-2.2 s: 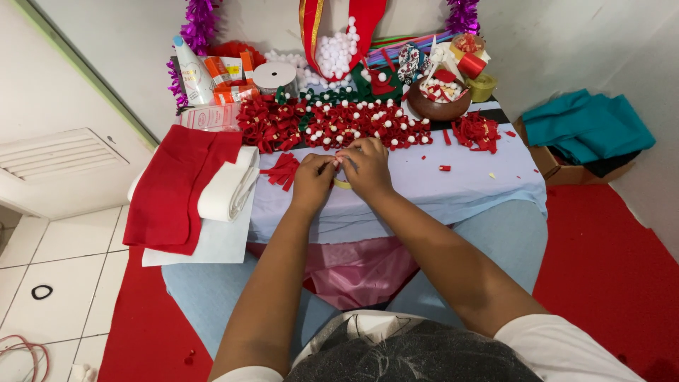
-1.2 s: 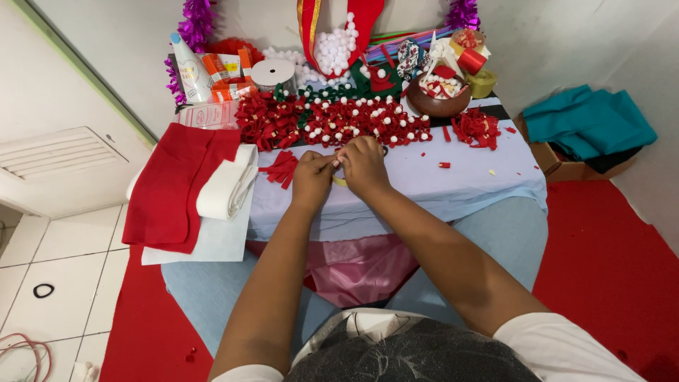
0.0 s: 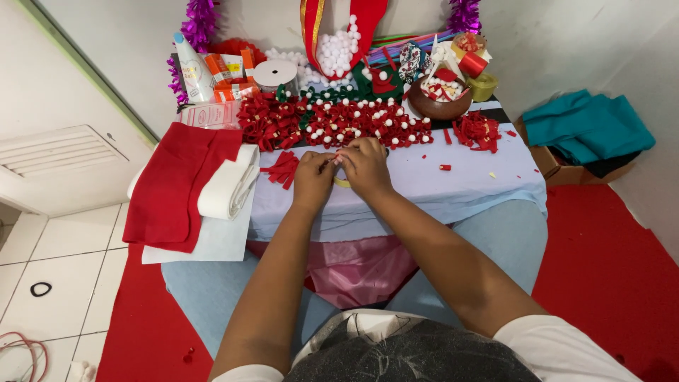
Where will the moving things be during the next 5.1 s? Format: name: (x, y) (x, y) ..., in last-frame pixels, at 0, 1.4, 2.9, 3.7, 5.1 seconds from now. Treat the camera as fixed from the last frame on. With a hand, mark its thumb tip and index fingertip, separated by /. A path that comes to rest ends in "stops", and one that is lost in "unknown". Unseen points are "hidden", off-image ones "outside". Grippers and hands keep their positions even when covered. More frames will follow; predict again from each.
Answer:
small red felt strip: (336, 158) (333, 157) (311, 159) hidden (311, 159)
small piece of yellowish tape: hidden hidden hidden (325, 169) (354, 153)
left hand: (338, 164)/(337, 159) (329, 163)/(333, 153) (308, 161)/(311, 145) (306, 163)/(312, 143) (290, 156)/(296, 149)
right hand: (337, 156)/(338, 154) (335, 159)/(339, 159) (342, 158)/(342, 156) (326, 170)/(331, 168) (349, 156)/(348, 149)

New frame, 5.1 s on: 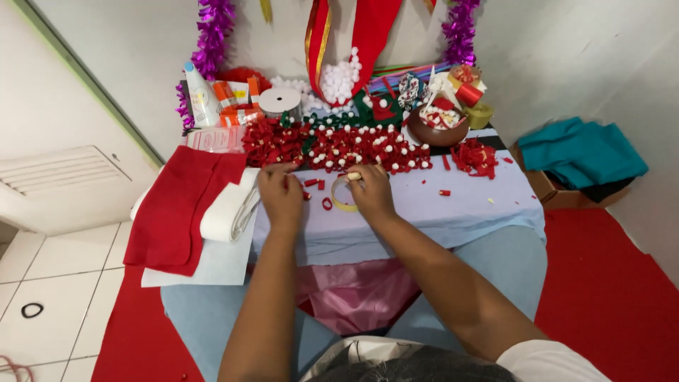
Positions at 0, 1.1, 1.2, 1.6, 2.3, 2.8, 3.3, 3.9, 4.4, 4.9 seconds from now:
small red felt strip: hidden hidden hidden (295, 179) (327, 178) (332, 179) (334, 182) (356, 184) (352, 182) (354, 188)
small piece of yellowish tape: (353, 176) (396, 162) (397, 162) (385, 167) hidden hidden hidden hidden hidden hidden
left hand: (291, 179)/(297, 172) (283, 181)/(279, 185) (281, 180)/(280, 185) (289, 179)/(296, 174) (324, 169)/(328, 166) (326, 173)/(331, 171) (329, 174)/(334, 172) (349, 188)/(351, 185) (335, 184)/(347, 176) (354, 195)/(359, 185)
right hand: (349, 179)/(348, 172) (387, 165)/(394, 152) (387, 162)/(395, 152) (388, 173)/(391, 161) (368, 169)/(375, 173) (368, 179)/(373, 184) (346, 184)/(354, 175) (366, 188)/(360, 164) (363, 185)/(360, 166) (362, 187)/(363, 161)

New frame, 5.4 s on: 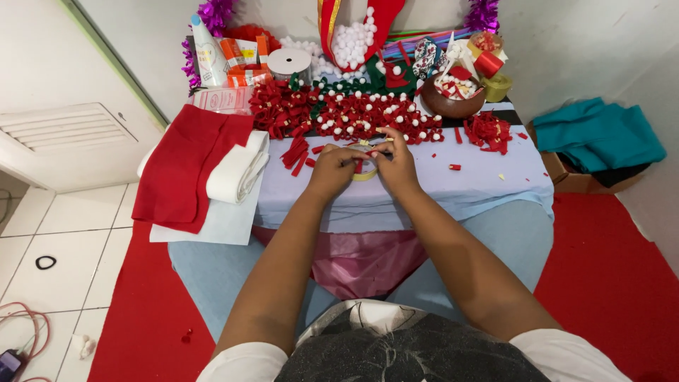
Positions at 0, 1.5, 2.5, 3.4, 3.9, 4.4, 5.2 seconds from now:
right hand: (374, 157)/(379, 130) (371, 162)/(376, 130) (369, 158)/(370, 153) (365, 158)/(368, 155) (366, 158)/(371, 148) (366, 159)/(367, 156) (366, 158)/(367, 157)

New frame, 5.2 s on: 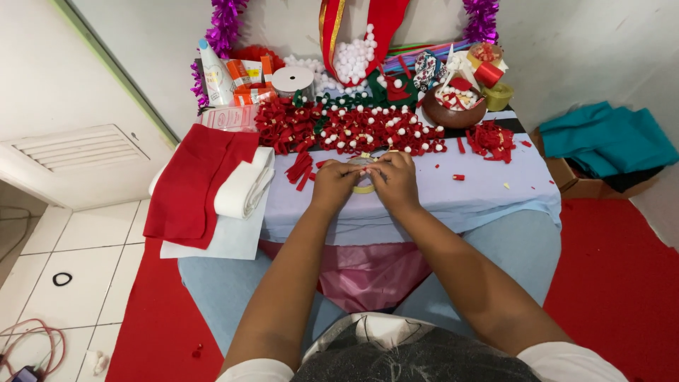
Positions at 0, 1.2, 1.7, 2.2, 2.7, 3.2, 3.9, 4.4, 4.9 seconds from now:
small red felt strip: (365, 171) (364, 170) (360, 170) (331, 160) stops
small red felt strip: hidden hidden hidden hidden hidden hidden (301, 162) (366, 169) (367, 178)
left hand: (360, 177)/(361, 167) (362, 174)/(364, 165) (360, 174)/(360, 166) (314, 159)/(323, 148) (302, 174)/(298, 166) (298, 171)/(298, 170) (303, 162)/(302, 145) (355, 178)/(356, 161) (364, 186)/(367, 172)
right hand: (367, 169)/(368, 168) (367, 170)/(368, 170) (364, 173)/(370, 151) (370, 173)/(369, 168) (370, 174)/(368, 171) (396, 161)/(391, 153) (381, 167)/(384, 167) (386, 167)/(389, 153) (376, 175)/(380, 159)

